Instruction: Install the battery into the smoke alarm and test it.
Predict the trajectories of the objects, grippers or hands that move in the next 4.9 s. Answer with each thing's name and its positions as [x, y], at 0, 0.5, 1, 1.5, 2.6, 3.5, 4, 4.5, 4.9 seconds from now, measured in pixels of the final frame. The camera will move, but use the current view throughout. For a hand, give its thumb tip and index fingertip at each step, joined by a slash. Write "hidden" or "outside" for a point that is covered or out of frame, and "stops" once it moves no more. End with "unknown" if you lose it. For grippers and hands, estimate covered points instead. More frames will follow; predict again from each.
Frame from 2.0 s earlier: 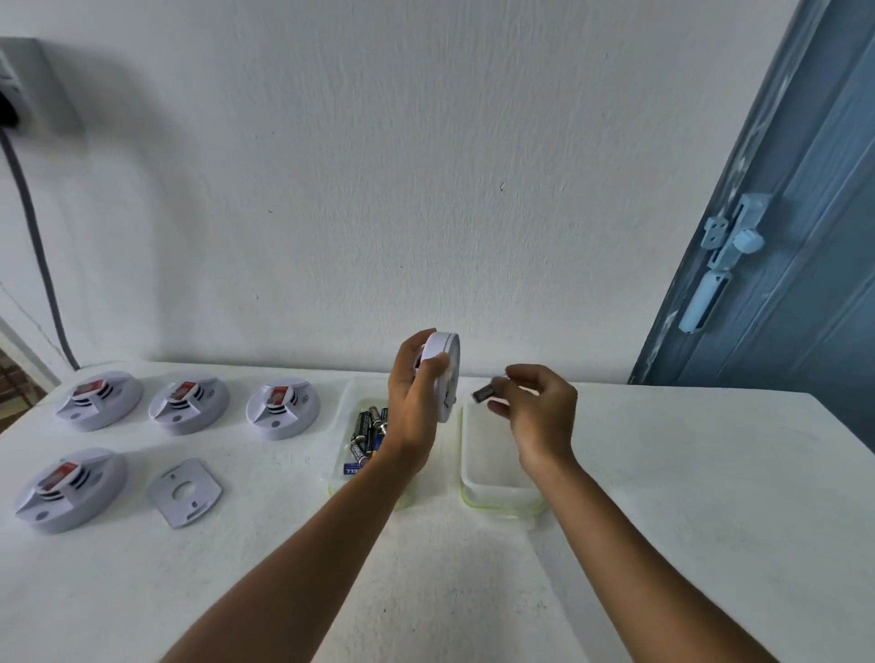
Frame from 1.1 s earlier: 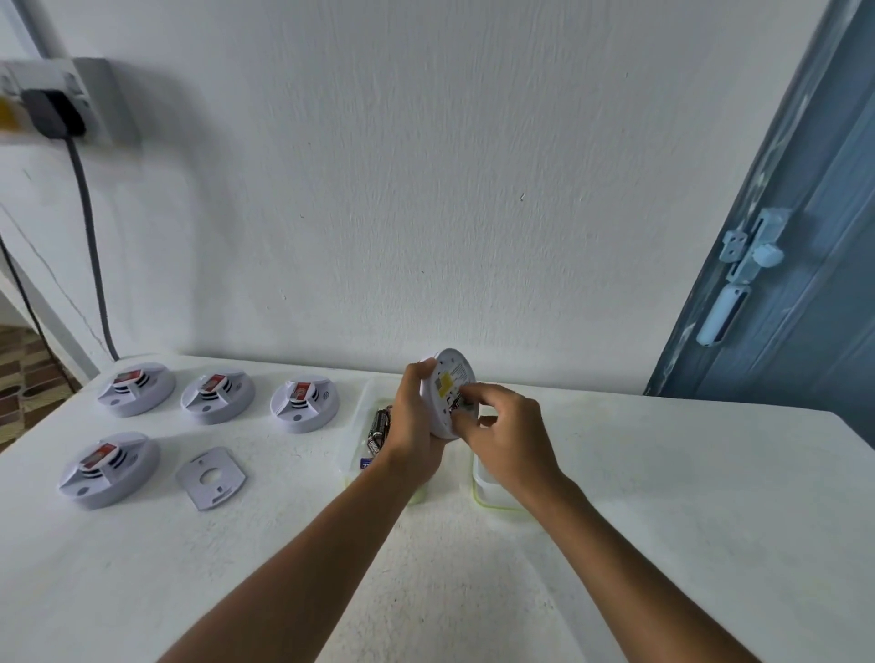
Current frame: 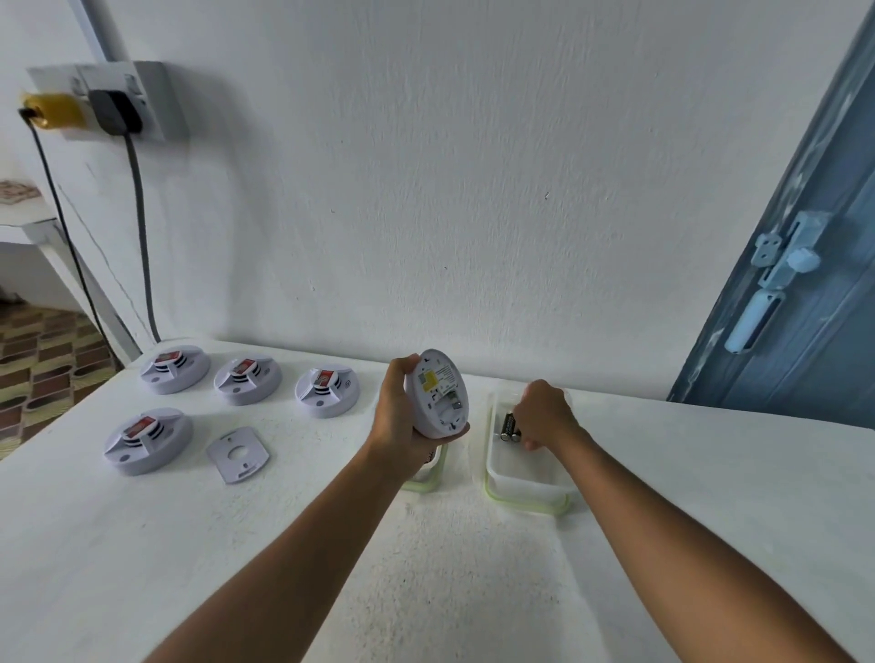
white smoke alarm: [437, 394] [373, 373] [354, 379] [356, 374] [335, 384] [328, 389] [337, 388] [337, 383] [347, 381]
black Eveready battery: hidden hidden hidden [397, 371] [348, 397] [339, 401] [348, 403] [354, 394] [359, 386]
black Eveready battery: hidden hidden hidden hidden hidden [373, 395] [367, 384] [356, 398] [356, 407]
left hand: [419, 363]/[448, 366] [350, 344]/[384, 347] [334, 350]/[367, 353] [333, 344]/[370, 348] [313, 359]/[341, 357] [304, 364]/[333, 363] [317, 361]/[354, 364] [317, 356]/[354, 360] [325, 351]/[367, 354]
right hand: [523, 408]/[523, 410] [430, 417]/[415, 425] [426, 438]/[417, 434] [419, 358]/[402, 361] [383, 439]/[394, 440] [377, 409]/[354, 372] [360, 391]/[368, 378] [337, 402]/[338, 385] [328, 390]/[377, 362]

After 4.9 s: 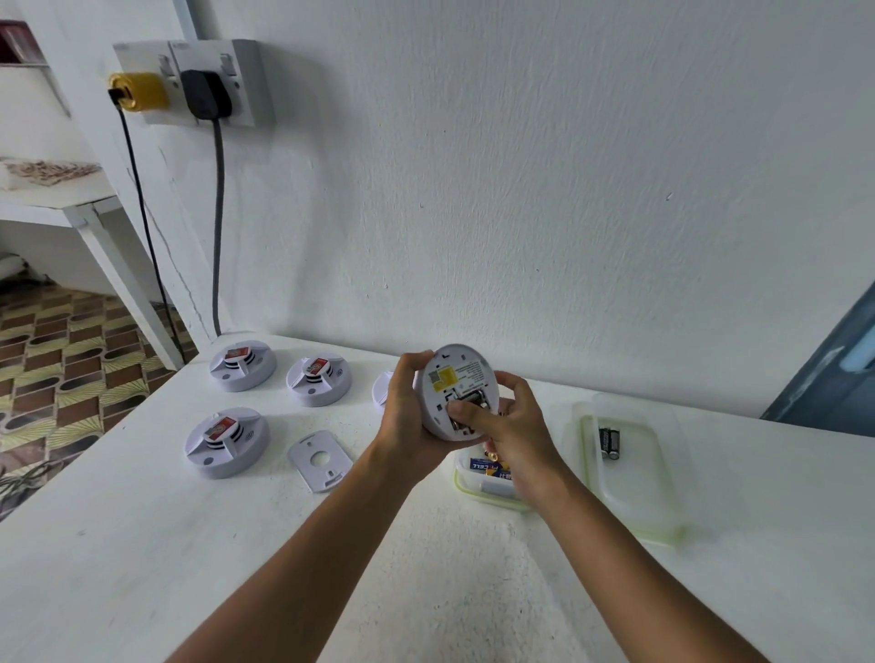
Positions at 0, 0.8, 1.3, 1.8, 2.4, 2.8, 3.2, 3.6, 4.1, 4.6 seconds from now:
white smoke alarm: [458, 392] [455, 377] [443, 377] [439, 386] [453, 397] [481, 401] [512, 422] [413, 436] [209, 500] [214, 501]
black Eveready battery: [470, 399] [452, 391] [446, 390] [439, 399] [451, 413] [475, 416] [516, 436] [423, 448] [222, 504] [225, 507]
black Eveready battery: [468, 421] [459, 408] [442, 407] [440, 416] [458, 430] [483, 434] [511, 455] [429, 465] [229, 517] [231, 520]
left hand: [436, 360]/[476, 364] [424, 331]/[482, 351] [407, 331]/[465, 349] [407, 339]/[465, 358] [423, 350]/[485, 370] [449, 350]/[509, 371] [479, 372]/[542, 391] [380, 400]/[438, 400] [191, 470]/[249, 468] [190, 482]/[257, 472]
right hand: [448, 404]/[481, 372] [464, 377]/[467, 343] [453, 404]/[460, 339] [448, 402]/[452, 350] [463, 394]/[462, 361] [493, 406]/[493, 362] [524, 452]/[529, 381] [458, 431]/[464, 394] [310, 472]/[327, 442] [299, 476]/[337, 429]

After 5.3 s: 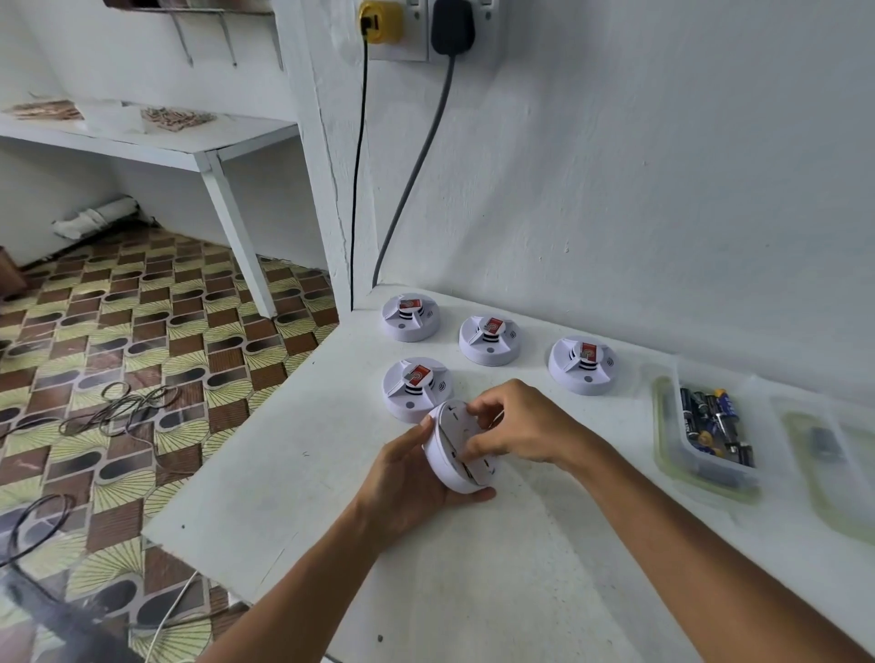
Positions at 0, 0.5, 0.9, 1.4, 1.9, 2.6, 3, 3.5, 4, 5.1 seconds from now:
white smoke alarm: [458, 447] [458, 449] [468, 442] [526, 460] stops
left hand: [435, 420]/[477, 417] [451, 425]/[483, 421] [476, 414]/[485, 398] [494, 450]/[477, 409] [484, 463]/[489, 445] stops
right hand: [457, 456]/[464, 427] [446, 447]/[476, 433] [474, 420]/[473, 425] [539, 488]/[531, 419] [520, 505]/[533, 422] [524, 504]/[530, 425] [525, 504]/[530, 427] [526, 505]/[531, 426] [527, 504]/[529, 425] [532, 490]/[529, 424]

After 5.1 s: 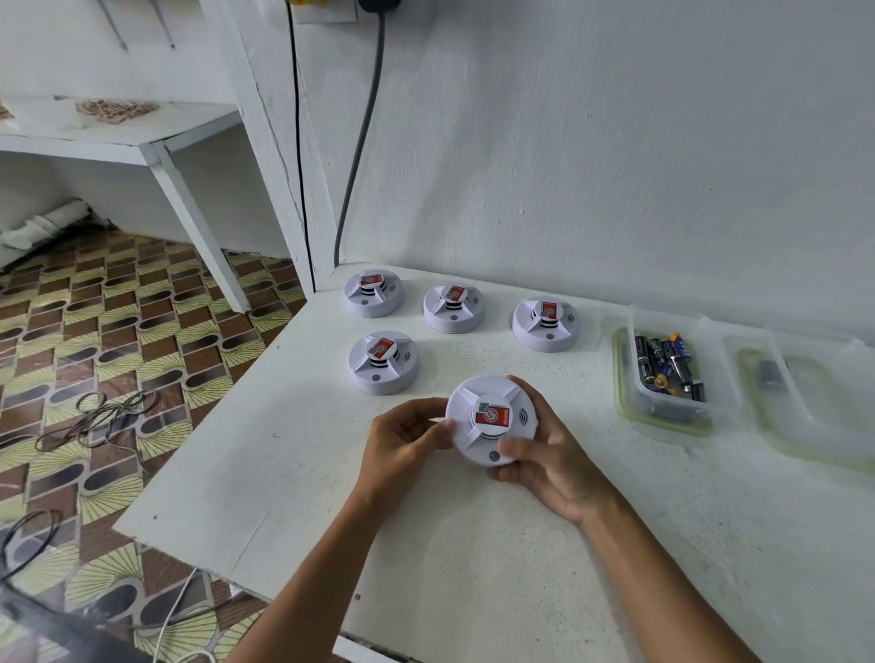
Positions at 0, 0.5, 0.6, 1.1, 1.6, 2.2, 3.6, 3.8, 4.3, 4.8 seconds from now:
right hand: [492, 443]/[491, 383] [490, 458]/[490, 385] [490, 456]/[490, 385] [488, 449]/[491, 384] [490, 459]/[494, 384] [490, 457]/[492, 386] [558, 387]/[502, 377] [557, 387]/[503, 376] [547, 388]/[500, 379] [541, 387]/[492, 379]

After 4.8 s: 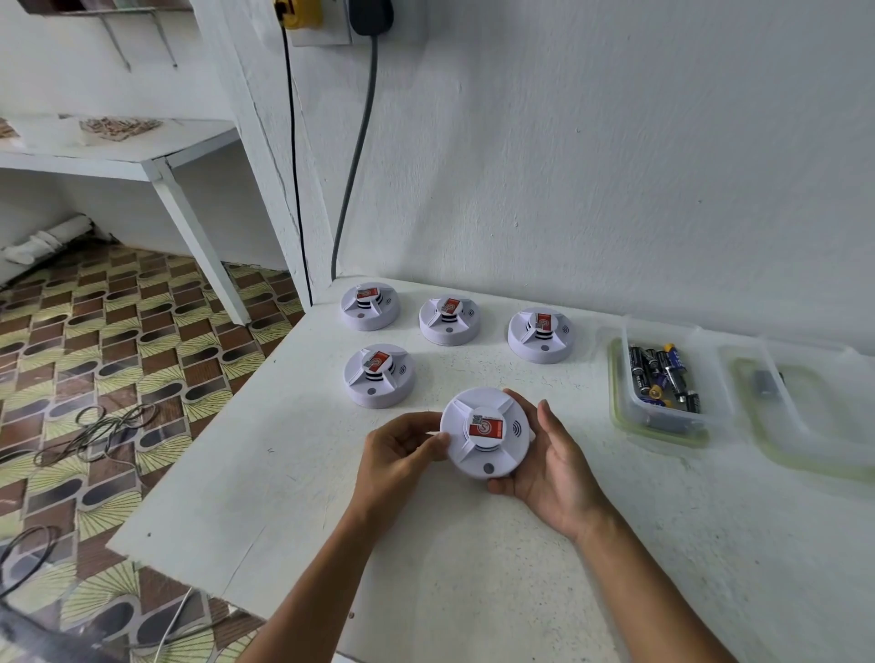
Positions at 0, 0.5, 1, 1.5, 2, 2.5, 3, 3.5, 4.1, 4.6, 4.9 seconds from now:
white smoke alarm: [485, 432] [486, 432] [484, 432] [482, 432] [483, 433] [481, 430] [483, 406] [481, 386] [490, 387] stops
white smoke alarm: [379, 375] [379, 375] [379, 375] [379, 375] [379, 375] [379, 375] [379, 375] [393, 377] [366, 345] [352, 354] [321, 359]
white mounting plate: hidden hidden hidden hidden hidden hidden hidden hidden [371, 340] [356, 346] [350, 349]
left hand: [445, 435]/[449, 421] [446, 435]/[448, 420] [447, 435]/[449, 420] [445, 434]/[444, 418] [440, 441]/[447, 420] [441, 438]/[450, 421] [451, 405]/[461, 392] [406, 357]/[406, 333] [355, 299]/[392, 319] [338, 313]/[371, 326] [300, 319]/[335, 336]
right hand: [533, 400]/[486, 392] [531, 402]/[484, 393] [528, 399]/[489, 391] [526, 397]/[488, 391] [526, 401]/[487, 395] [523, 401]/[488, 388] [457, 450]/[502, 363] [459, 411]/[495, 361] [367, 349]/[380, 316] [350, 375]/[366, 329] [337, 368]/[350, 349]

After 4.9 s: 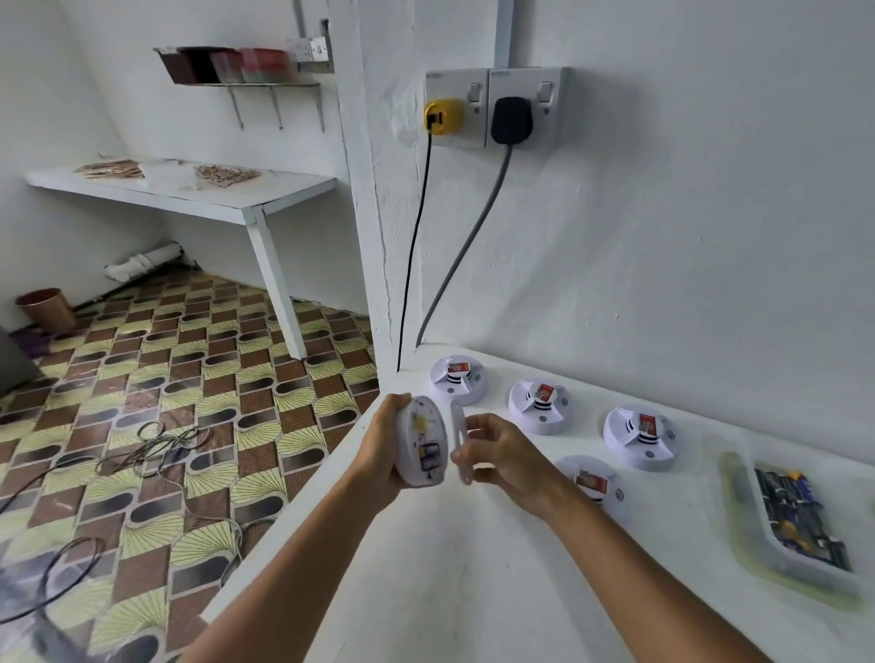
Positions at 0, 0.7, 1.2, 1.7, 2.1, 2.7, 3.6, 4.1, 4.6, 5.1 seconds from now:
white smoke alarm: [420, 440] [528, 436] outside outside outside outside outside outside [832, 452] [763, 434]
white mounting plate: [461, 442] [488, 458] [505, 469] stops
blue and yellow battery: [429, 450] [541, 450] outside outside outside outside outside outside stops
blue and yellow battery: [431, 462] [560, 469] outside outside outside outside outside outside outside outside
left hand: [410, 401]/[439, 419] [513, 398]/[546, 405] outside outside outside outside outside outside [813, 408]/[842, 425] [748, 393]/[763, 402]
right hand: [449, 461]/[453, 435] [570, 464]/[572, 445] outside outside outside outside outside outside outside [842, 536]/[862, 536]

